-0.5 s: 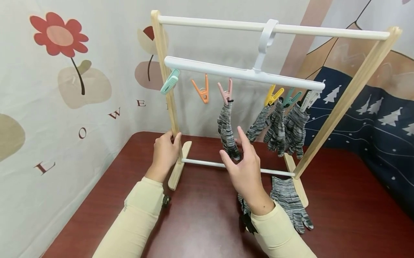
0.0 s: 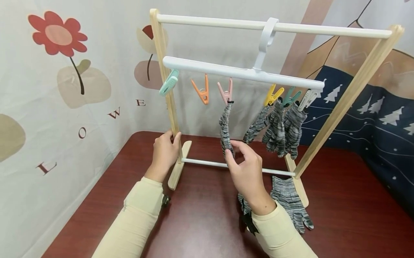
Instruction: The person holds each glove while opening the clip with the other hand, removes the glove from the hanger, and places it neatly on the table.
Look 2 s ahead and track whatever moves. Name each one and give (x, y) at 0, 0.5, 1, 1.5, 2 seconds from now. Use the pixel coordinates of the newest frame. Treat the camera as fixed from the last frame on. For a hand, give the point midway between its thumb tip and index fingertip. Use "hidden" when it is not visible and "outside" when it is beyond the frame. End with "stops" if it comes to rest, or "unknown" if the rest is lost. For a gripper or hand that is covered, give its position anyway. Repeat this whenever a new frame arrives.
gray knit glove: (226, 132) (229, 136) (233, 141) (237, 145) (234, 145)
left hand: (174, 135) (174, 135) (174, 135) (174, 136) (166, 119)
right hand: (221, 147) (231, 154) (237, 145) (227, 144) (224, 147)

